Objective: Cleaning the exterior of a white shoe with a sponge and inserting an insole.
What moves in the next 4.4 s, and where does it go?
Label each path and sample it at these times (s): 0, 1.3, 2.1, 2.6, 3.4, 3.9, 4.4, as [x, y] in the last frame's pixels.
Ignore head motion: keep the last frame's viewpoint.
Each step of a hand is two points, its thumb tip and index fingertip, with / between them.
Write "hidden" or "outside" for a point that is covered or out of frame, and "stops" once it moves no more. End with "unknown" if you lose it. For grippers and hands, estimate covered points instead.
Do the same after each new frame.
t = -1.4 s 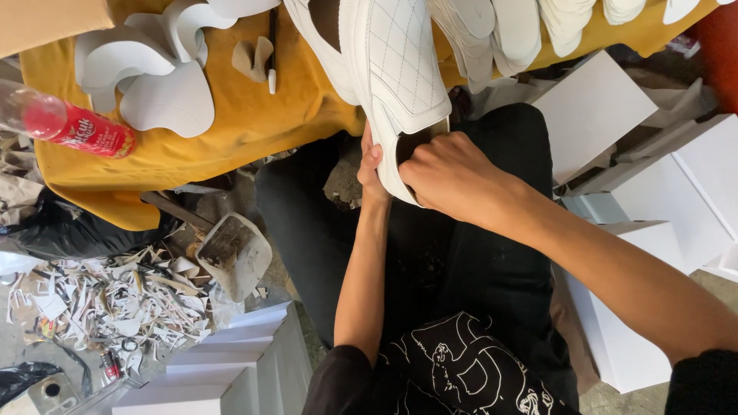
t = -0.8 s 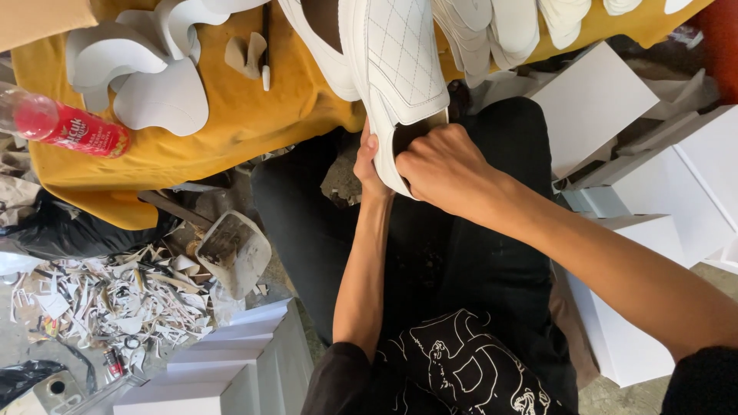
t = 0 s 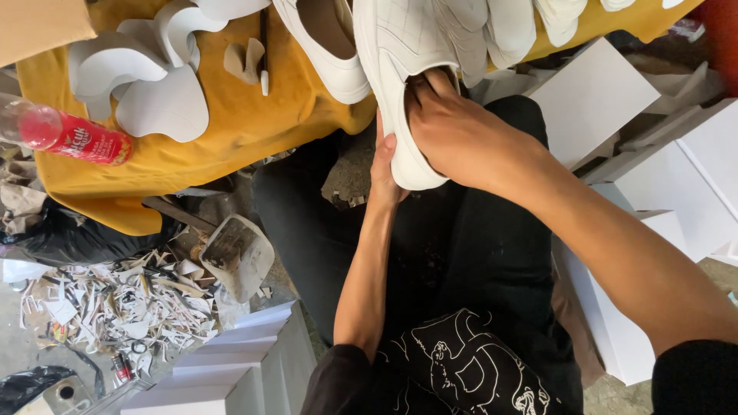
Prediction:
white quilted slip-on shoe: [404, 63] [408, 61] [410, 67] [421, 90] [426, 59] [418, 11] [395, 19]
left hand: [393, 135]/[396, 89] [417, 141]/[375, 97] [380, 132]/[404, 103] [396, 171]/[397, 131] [410, 131]/[425, 93] [414, 94]/[447, 98] [422, 108]/[433, 108]
right hand: [438, 123]/[411, 111] [424, 98]/[410, 95] [461, 200]/[415, 171] [425, 181]/[430, 118] [468, 145]/[470, 85] [460, 62]/[446, 7] outside

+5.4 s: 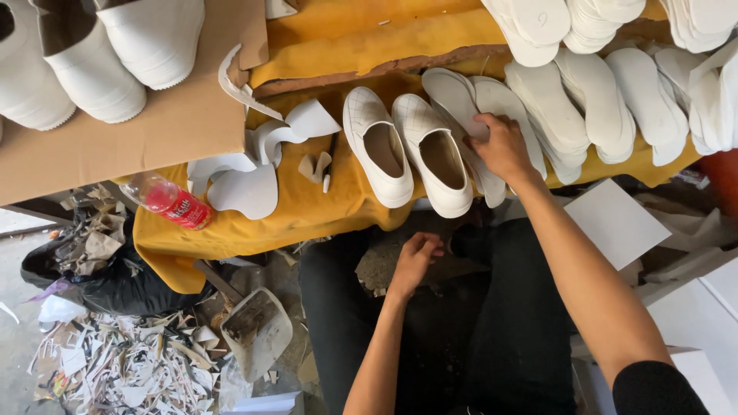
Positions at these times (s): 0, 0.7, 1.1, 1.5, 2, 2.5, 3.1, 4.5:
white quilted slip-on shoe: [377, 145] [377, 145] [377, 145] [377, 145] [377, 145] [377, 145] [377, 145] [383, 181]
white insole: [547, 104] [550, 95] [497, 152] [507, 112] [467, 116] [461, 114] stops
white insole with tan face: [511, 118] [511, 118] [511, 118] [511, 118] [511, 118] [525, 88] [529, 217] [460, 249]
left hand: [435, 239]/[441, 238] [451, 245]/[445, 242] [455, 243]/[465, 245] [446, 241]/[447, 239] [448, 243]/[444, 242] [456, 247]/[447, 246] [453, 243]/[456, 224] [378, 229]/[404, 216]
right hand: [473, 141]/[476, 118] [544, 110]/[584, 76] [510, 202]/[526, 179] [527, 124]/[530, 103] [482, 137]/[487, 120] [509, 131]/[514, 125] [495, 249]/[487, 226] [449, 303]/[447, 265]

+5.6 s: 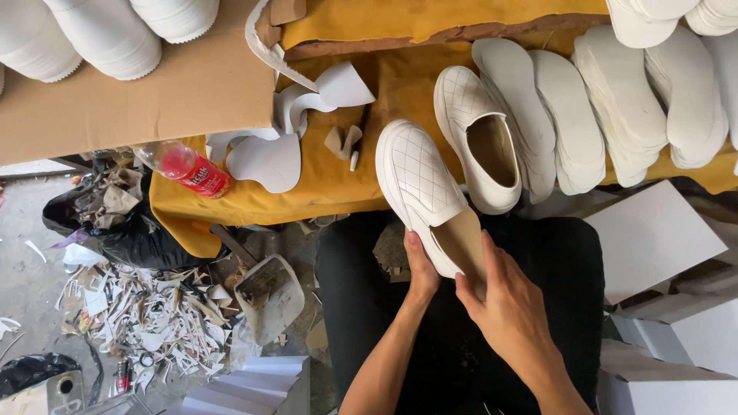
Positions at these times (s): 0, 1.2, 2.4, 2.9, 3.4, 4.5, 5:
white insole with tan face: [464, 244] [444, 228] hidden [457, 231] [449, 227] hidden [443, 224]
left hand: [409, 231]/[421, 203] [412, 225]/[427, 204] [421, 225]/[452, 216] [420, 223]/[444, 209] [413, 220]/[451, 215] [411, 221]/[435, 205] [406, 215]/[440, 202]
right hand: [457, 279]/[485, 232] [441, 246]/[443, 238] [450, 232]/[451, 238] [441, 252]/[447, 230] [449, 240]/[447, 237] [442, 229]/[438, 224] [432, 236]/[435, 218]

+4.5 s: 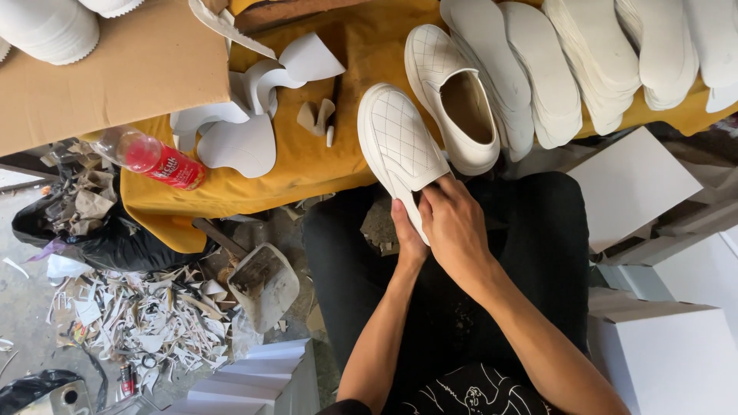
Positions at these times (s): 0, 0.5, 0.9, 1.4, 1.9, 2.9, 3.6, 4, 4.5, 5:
white quilted slip-on shoe: [401, 154] [404, 150] [416, 156] [412, 157] [404, 155] [394, 159] [392, 157] [386, 158] [383, 161] [402, 160]
white insole with tan face: hidden [424, 188] [431, 210] [424, 203] [423, 201] [418, 216] [418, 217] [414, 217] [412, 220] [420, 206]
left hand: [392, 189]/[415, 171] [386, 184]/[420, 168] [392, 180]/[424, 170] [389, 183]/[419, 174] [384, 185]/[413, 179] [384, 202]/[388, 172] [383, 205]/[382, 172] [382, 206]/[378, 175] [377, 208]/[374, 174] [390, 199]/[408, 178]
right hand: [423, 193]/[420, 189] [414, 202]/[416, 183] [435, 249]/[421, 212] [438, 243]/[433, 222] [429, 229]/[420, 229] [437, 243]/[433, 211] [442, 241]/[442, 224] [441, 239]/[435, 222] [433, 246]/[430, 212] [441, 230]/[444, 240]

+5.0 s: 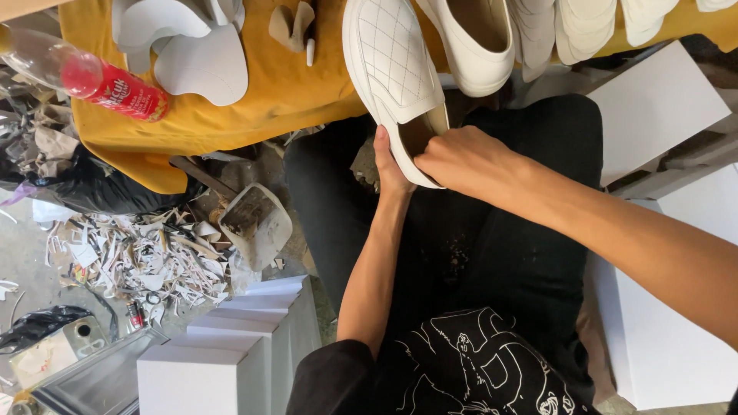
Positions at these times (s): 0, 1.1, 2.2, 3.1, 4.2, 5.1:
white quilted slip-on shoe: [395, 81] [403, 80] [394, 72] [378, 76] [395, 70] [399, 63]
left hand: [383, 129]/[403, 104] [382, 114]/[410, 103] [374, 112]/[408, 99] [342, 111]/[378, 91] [363, 105]/[398, 86] [376, 105]/[397, 90]
right hand: [439, 163]/[442, 173] [432, 155]/[438, 170] [403, 124]/[388, 115] [384, 141]/[379, 124] [390, 107]/[392, 113] [395, 105]/[388, 102]

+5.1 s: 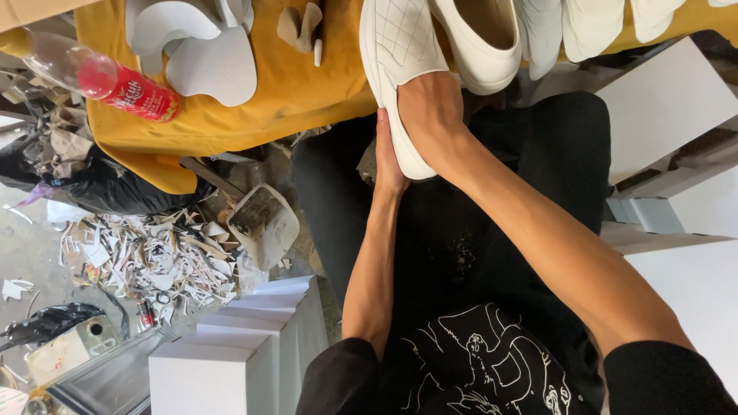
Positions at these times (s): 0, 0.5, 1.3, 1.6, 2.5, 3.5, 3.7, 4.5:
white quilted slip-on shoe: [404, 63] [401, 64] [394, 72] [380, 86] [351, 114] [329, 130] [332, 104] [388, 63]
left hand: [381, 105]/[402, 90] [375, 104]/[404, 89] [361, 115]/[397, 93] [354, 133]/[388, 105] [358, 145]/[387, 112] [362, 147]/[398, 120] [365, 140]/[405, 112] [372, 127]/[427, 97]
right hand: [400, 104]/[393, 102] [397, 103]/[391, 99] [393, 121]/[394, 122] [405, 180]/[398, 172] [417, 223]/[411, 185] [413, 218]/[408, 204] [408, 217]/[402, 198] [392, 102]/[383, 90]

